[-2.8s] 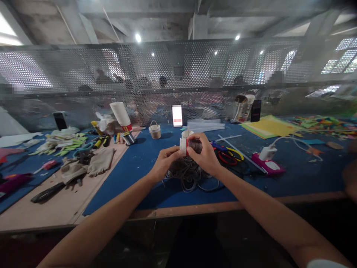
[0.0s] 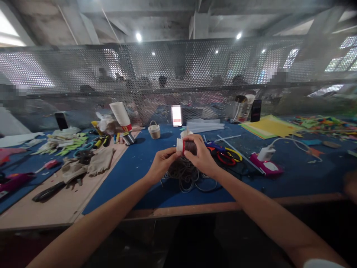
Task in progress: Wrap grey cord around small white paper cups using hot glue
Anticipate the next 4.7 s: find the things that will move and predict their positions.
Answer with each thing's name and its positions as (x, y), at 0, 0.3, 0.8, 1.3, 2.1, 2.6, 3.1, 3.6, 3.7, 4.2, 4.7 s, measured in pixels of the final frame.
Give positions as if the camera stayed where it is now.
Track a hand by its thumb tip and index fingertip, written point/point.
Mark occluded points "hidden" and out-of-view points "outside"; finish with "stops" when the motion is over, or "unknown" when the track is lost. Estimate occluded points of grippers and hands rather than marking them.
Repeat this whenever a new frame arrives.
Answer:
right hand: (188, 152)/(184, 141) (187, 152)/(184, 143) (186, 152)/(183, 143) (185, 150)/(184, 142) (184, 151)/(182, 149) (184, 151)/(183, 150) (184, 151)/(184, 151) (184, 151)/(182, 150) (184, 151)/(183, 150) (185, 149)/(183, 143) (186, 149)/(183, 142)

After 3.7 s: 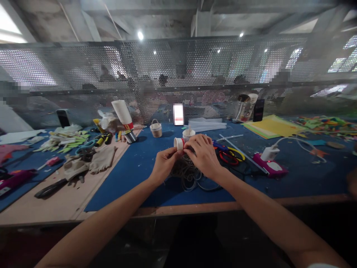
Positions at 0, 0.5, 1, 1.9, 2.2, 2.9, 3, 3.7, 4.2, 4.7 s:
cord-wrapped paper cup with red band: (183, 146) (186, 145) (187, 146) (187, 143) (187, 142) (182, 140) (179, 140) (178, 142) (175, 141) (173, 141)
left hand: (184, 151)/(186, 151) (182, 150)/(185, 150) (183, 151)/(185, 150) (182, 151)/(184, 149) (181, 152)/(184, 146) (175, 146)/(178, 144) (174, 144)/(176, 143) (174, 144)/(174, 143) (170, 142)/(171, 142) (171, 142)/(170, 142)
right hand: (187, 149)/(185, 148) (188, 147)/(186, 142) (189, 148)/(186, 140) (189, 146)/(188, 136) (191, 141)/(191, 135) (196, 133)/(183, 145) (192, 136)/(183, 148) (189, 145)/(190, 140) (187, 153)/(186, 154) (183, 160)/(184, 160)

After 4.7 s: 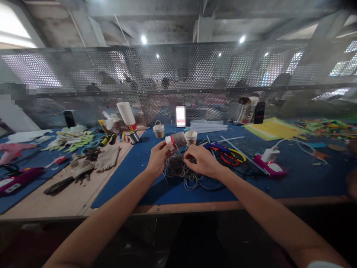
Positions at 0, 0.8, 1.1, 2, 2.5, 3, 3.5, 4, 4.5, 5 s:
blue hot glue gun: (216, 147) (214, 145) (214, 145) (209, 123) (210, 127) (206, 132) (201, 141) (198, 143) stops
left hand: (174, 143)/(173, 142) (175, 144)/(174, 141) (175, 145)/(175, 142) stops
right hand: (186, 160)/(186, 160) (219, 146)/(224, 147) (217, 146)/(223, 150) (214, 134)/(216, 128) (209, 137)/(209, 137) (205, 143)/(203, 143) (198, 149)/(198, 150) stops

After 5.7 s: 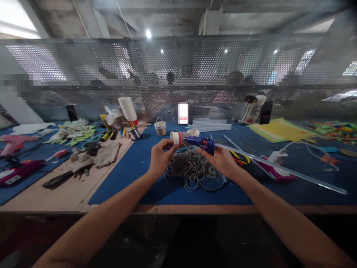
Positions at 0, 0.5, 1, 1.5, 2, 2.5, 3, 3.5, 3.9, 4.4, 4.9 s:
cord-wrapped paper cup with red band: (179, 138) (179, 139) (179, 138) (180, 140) (180, 141) (177, 139) (177, 140) (179, 141) (181, 142) (182, 142) (184, 144)
blue hot glue gun: (201, 142) (200, 144) (200, 145) (202, 142) (203, 138) (209, 134) (213, 137) (213, 142) (215, 144) (221, 146) (221, 146)
right hand: (199, 150)/(201, 146) (199, 152)/(200, 147) (198, 153)/(200, 149) (199, 150)/(201, 151) (203, 147)/(204, 144) (210, 141)/(211, 140) (214, 139)/(217, 141) (218, 141)/(221, 144) (221, 140)/(223, 141) (189, 154)/(195, 148) (191, 144)/(190, 145)

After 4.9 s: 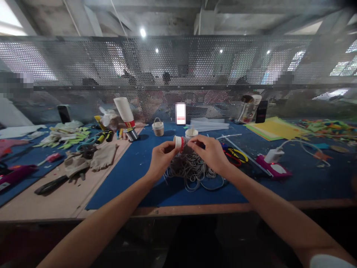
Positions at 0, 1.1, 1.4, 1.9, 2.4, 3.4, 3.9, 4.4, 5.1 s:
cord-wrapped paper cup with red band: (184, 144) (189, 148) (189, 149) (190, 149) (190, 149) (192, 151) (192, 151) (192, 151) (190, 148)
left hand: (181, 148)/(181, 145) (185, 152)/(184, 151) (185, 153)/(185, 152) (185, 153)/(185, 153) (184, 154)/(184, 153) (186, 155)/(186, 154) (185, 155)/(186, 154) (185, 155)/(185, 154) (184, 152)/(184, 151)
right hand: (190, 144)/(189, 145) (193, 139)/(193, 140) (193, 139)/(193, 139) (194, 139)/(194, 139) (195, 138)/(196, 139) (195, 139)/(195, 139) (195, 139)/(196, 140) (196, 138)/(197, 139) (198, 136)/(194, 140)

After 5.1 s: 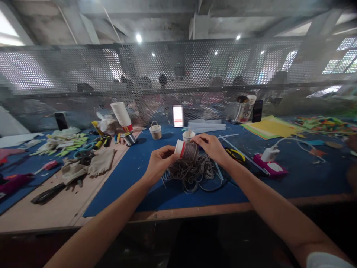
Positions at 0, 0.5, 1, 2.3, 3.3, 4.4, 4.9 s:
cord-wrapped paper cup with red band: (186, 150) (184, 145) (180, 145) (179, 142) (174, 140) stops
blue hot glue gun: hidden (218, 147) (218, 147) hidden hidden (210, 139) (209, 122)
left hand: (181, 155)/(181, 153) (175, 148)/(177, 146) (173, 147)/(173, 148) (175, 149)/(174, 148) (170, 145)/(169, 145) stops
right hand: (194, 138)/(191, 142) (188, 153)/(187, 139) (188, 154)/(188, 136) (192, 146)/(193, 143) (197, 148)/(196, 147) (216, 140)/(220, 146) (214, 130)/(218, 127)

